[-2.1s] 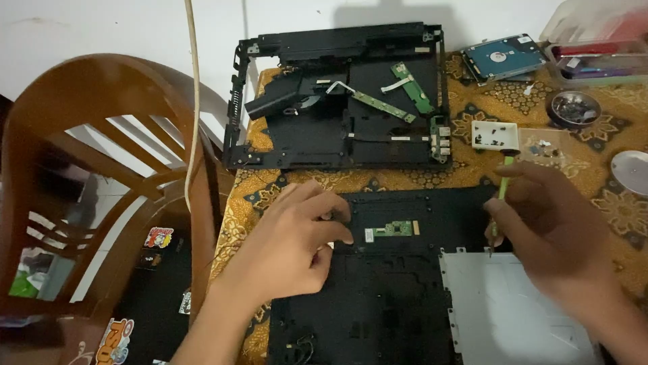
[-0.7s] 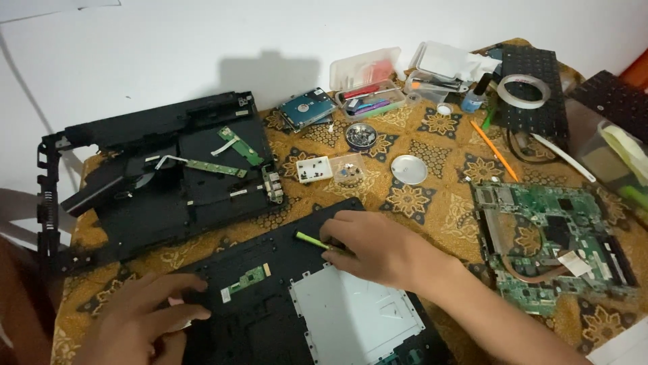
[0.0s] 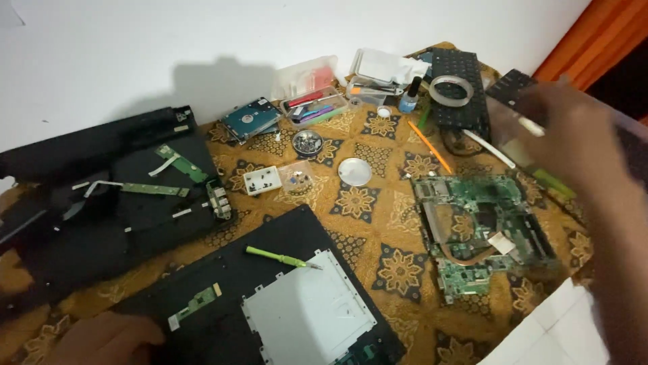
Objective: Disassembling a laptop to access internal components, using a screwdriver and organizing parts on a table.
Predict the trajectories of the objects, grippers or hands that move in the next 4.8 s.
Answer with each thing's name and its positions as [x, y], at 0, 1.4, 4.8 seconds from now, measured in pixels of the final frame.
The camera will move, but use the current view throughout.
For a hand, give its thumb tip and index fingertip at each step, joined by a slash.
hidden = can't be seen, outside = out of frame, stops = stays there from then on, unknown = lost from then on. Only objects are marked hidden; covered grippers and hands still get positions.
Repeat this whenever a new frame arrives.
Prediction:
black laptop keyboard: [526, 96] [457, 183] [442, 184]
large clear plastic tub: [547, 157] [547, 157] [578, 173]
left hand: [145, 351]/[159, 341] [145, 230]/[141, 237] [133, 342]/[155, 303]
right hand: [496, 114]/[520, 105] [470, 229]/[490, 165] outside/[634, 179]

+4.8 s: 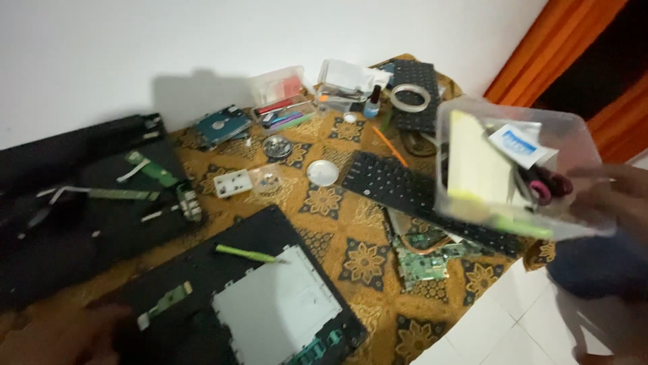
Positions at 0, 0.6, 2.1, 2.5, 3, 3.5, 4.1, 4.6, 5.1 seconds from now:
large clear plastic tub: [518, 170] [326, 295] [282, 304] stops
yellow label sheet: [478, 170] [478, 170] [355, 288] [369, 266] [339, 252] [340, 228] [338, 218] [331, 234] [331, 241]
pink and black scissors: [533, 178] [533, 178] [287, 272] hidden hidden hidden hidden hidden hidden
bunch of white paper packets: hidden hidden [262, 339] [262, 339] [250, 331] [226, 280] [256, 256] [255, 260] [266, 255]
left hand: [103, 354]/[127, 313] [71, 351]/[87, 326] outside/[254, 310] [219, 321]/[265, 298] [199, 310]/[224, 312] [192, 327]/[196, 341] [207, 329]/[211, 321] [210, 307]/[213, 301] [225, 306]/[223, 283]
right hand: [579, 195]/[566, 174] [382, 263]/[356, 246] [332, 320]/[292, 250] [421, 308]/[349, 244] outside [284, 341]/[278, 313] [296, 303]/[280, 286] [298, 326]/[280, 296] [296, 315]/[284, 282]

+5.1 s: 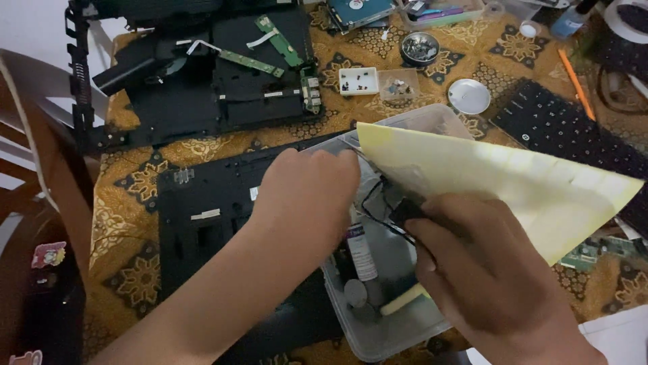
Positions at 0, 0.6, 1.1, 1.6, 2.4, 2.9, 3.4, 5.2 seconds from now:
yellow label sheet: [501, 193] [517, 198] [522, 206] [509, 224] [423, 203] [368, 232] [311, 262] [311, 262]
bunch of white paper packets: [405, 180] [405, 182] [406, 183] [404, 205] [402, 239] [402, 239] [402, 239] hidden
left hand: [335, 217]/[337, 193] [320, 204]/[337, 194] [329, 206]/[342, 186] [294, 227]/[297, 225] [216, 270]/[247, 236] [217, 269]/[244, 241] [217, 270]/[242, 249] [252, 231]/[264, 208]
right hand: [416, 257]/[415, 218] [421, 252]/[421, 219] [426, 249]/[419, 222] [414, 273]/[407, 245] [537, 219]/[566, 187] unknown

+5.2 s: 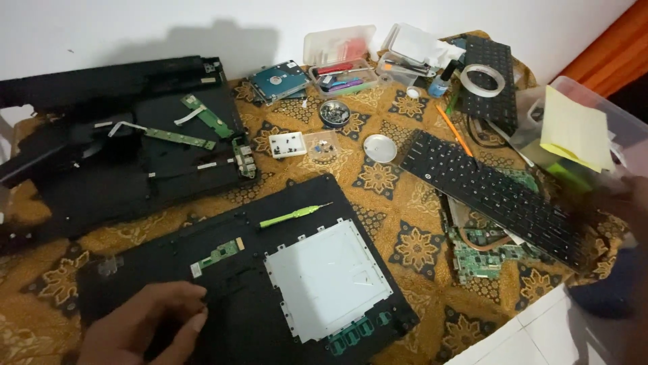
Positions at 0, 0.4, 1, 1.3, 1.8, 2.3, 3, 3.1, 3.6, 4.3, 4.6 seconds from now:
left hand: [198, 322]/[209, 293] [224, 344]/[230, 318] [240, 317]/[255, 300] [223, 309]/[246, 300] [275, 332]/[294, 340] [299, 329]/[289, 359] [278, 349]/[260, 348] [286, 344]/[268, 355] [297, 339]/[282, 354] [267, 330]/[282, 336] [266, 346]/[286, 330]

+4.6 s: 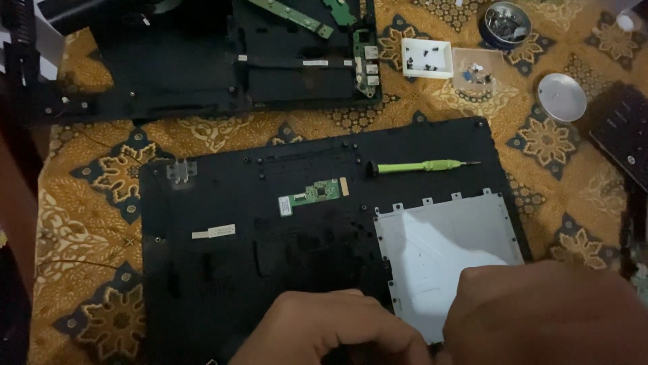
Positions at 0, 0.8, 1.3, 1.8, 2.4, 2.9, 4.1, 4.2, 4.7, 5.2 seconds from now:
left hand: outside/[435, 347] outside outside outside outside/[424, 364] outside [376, 358]/outside [364, 337]/[367, 351] [376, 361]/[389, 364] outside/[404, 364]
right hand: [452, 363]/[465, 355] outside/[433, 347] outside/[443, 360] outside outside/[411, 348] outside outside outside [469, 363]/[426, 357] outside/[427, 352]

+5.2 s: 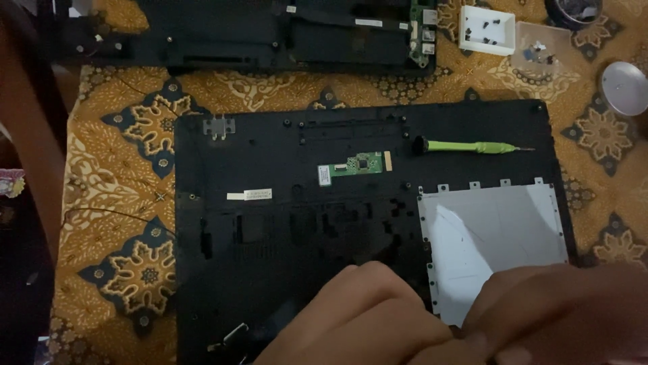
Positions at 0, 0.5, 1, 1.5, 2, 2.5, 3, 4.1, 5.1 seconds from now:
small black wired component: hidden hidden hidden [474, 352] [491, 329] [505, 310] [532, 334] outside hidden
left hand: [457, 356]/[476, 350] [434, 347]/[453, 333] [473, 356]/[462, 362] [465, 346]/[474, 353] [508, 345]/[484, 325] [467, 331]/[476, 295] outside/[499, 351] outside outside
right hand: outside/[485, 339] outside/[479, 335] outside/[491, 340] outside/[484, 333] [496, 325]/[496, 306] [526, 307]/[524, 282] [539, 319]/[533, 282] [523, 342]/[521, 320] [530, 362]/[479, 338]

